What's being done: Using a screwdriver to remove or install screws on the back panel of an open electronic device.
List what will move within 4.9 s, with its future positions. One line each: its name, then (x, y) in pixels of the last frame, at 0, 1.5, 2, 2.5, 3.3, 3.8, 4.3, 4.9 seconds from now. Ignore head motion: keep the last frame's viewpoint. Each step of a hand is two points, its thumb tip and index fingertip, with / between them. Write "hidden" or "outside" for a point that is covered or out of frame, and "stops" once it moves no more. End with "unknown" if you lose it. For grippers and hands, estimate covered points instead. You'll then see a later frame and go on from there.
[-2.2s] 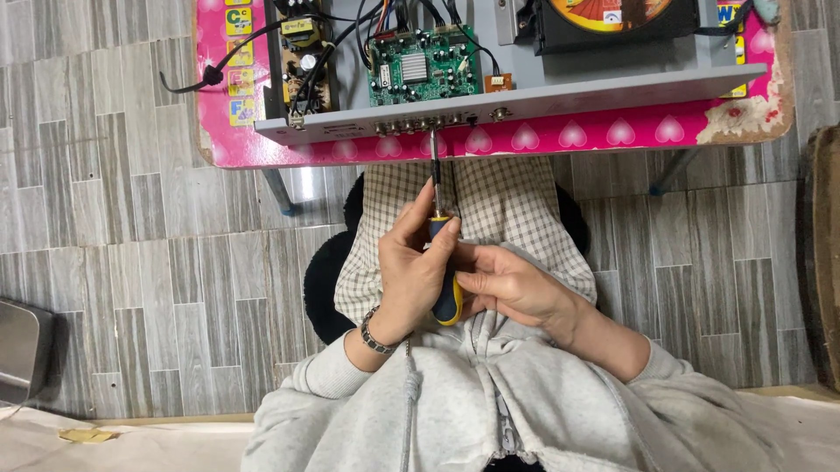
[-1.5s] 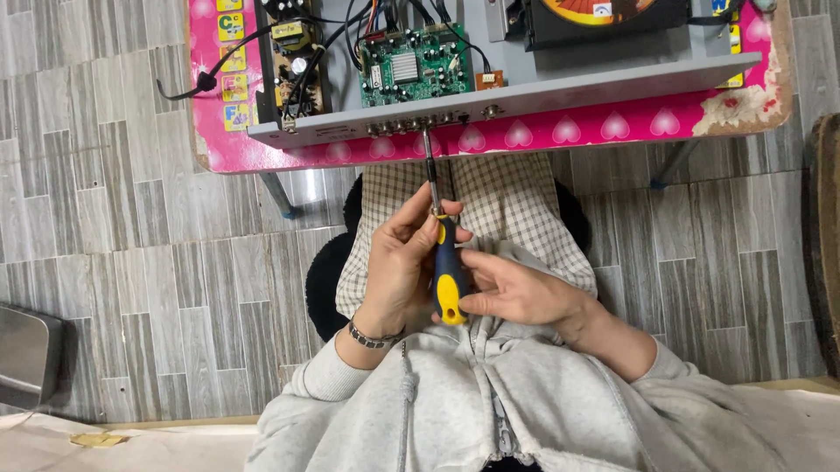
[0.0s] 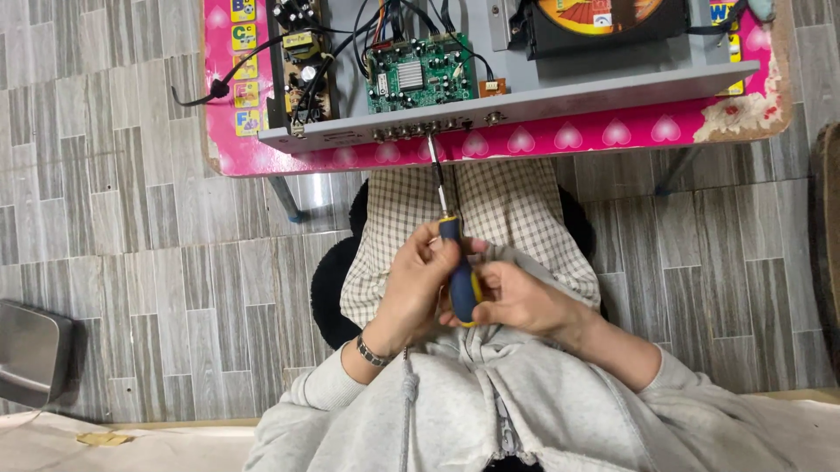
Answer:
blue and yellow screwdriver: (451, 232) (433, 230) (410, 228) (434, 228) (418, 228) (424, 229) stops
left hand: (461, 244)/(464, 228) (409, 224)/(447, 213) (412, 275)/(391, 239) (433, 261)/(442, 249) (402, 243)/(427, 251) (405, 236)/(437, 258) (420, 232)/(446, 240) (421, 227)/(435, 240)
right hand: (466, 323)/(448, 295) (421, 173)/(417, 151) (406, 170)/(417, 149) (465, 147)/(401, 98) (465, 132)/(416, 104) (463, 129)/(418, 104) (465, 131)/(419, 105) (470, 129)/(422, 107)

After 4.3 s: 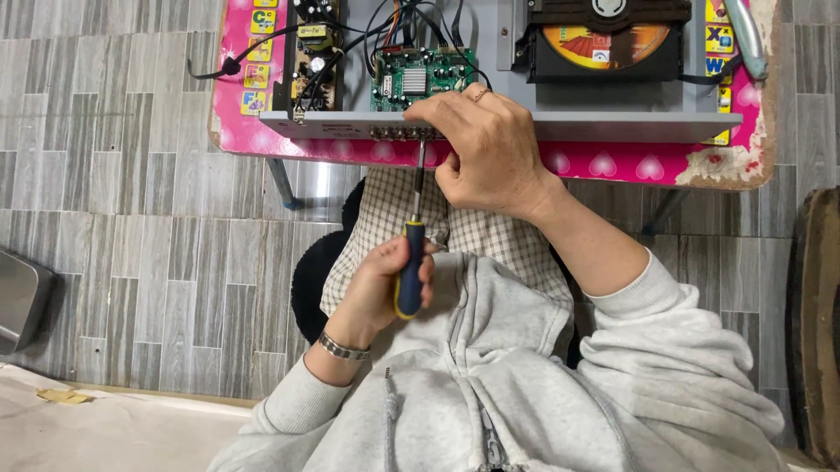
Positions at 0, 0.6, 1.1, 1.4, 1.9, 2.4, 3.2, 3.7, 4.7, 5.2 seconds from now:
left hand: (402, 237)/(426, 248) (404, 232)/(415, 247) (385, 215)/(420, 239) (402, 229)/(405, 235) (406, 224)/(419, 229) (405, 226)/(407, 229) (406, 257)/(399, 258) (411, 253)/(406, 259) (425, 292)/(402, 270) (405, 276)/(414, 268)
right hand: (456, 145)/(414, 114) (461, 144)/(416, 116) (461, 142)/(416, 116) (464, 144)/(416, 118) (460, 143)/(414, 120) (410, 150)/(419, 147) (415, 165)/(407, 141) (446, 191)/(445, 184) (407, 252)/(402, 203) (409, 244)/(398, 190)

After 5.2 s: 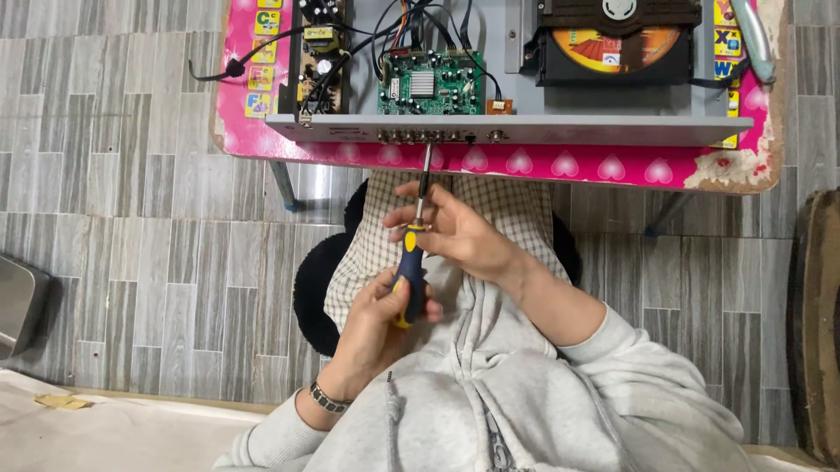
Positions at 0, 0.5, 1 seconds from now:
left hand: (408, 277)/(416, 269) (414, 283)/(393, 259) (412, 273)/(404, 268)

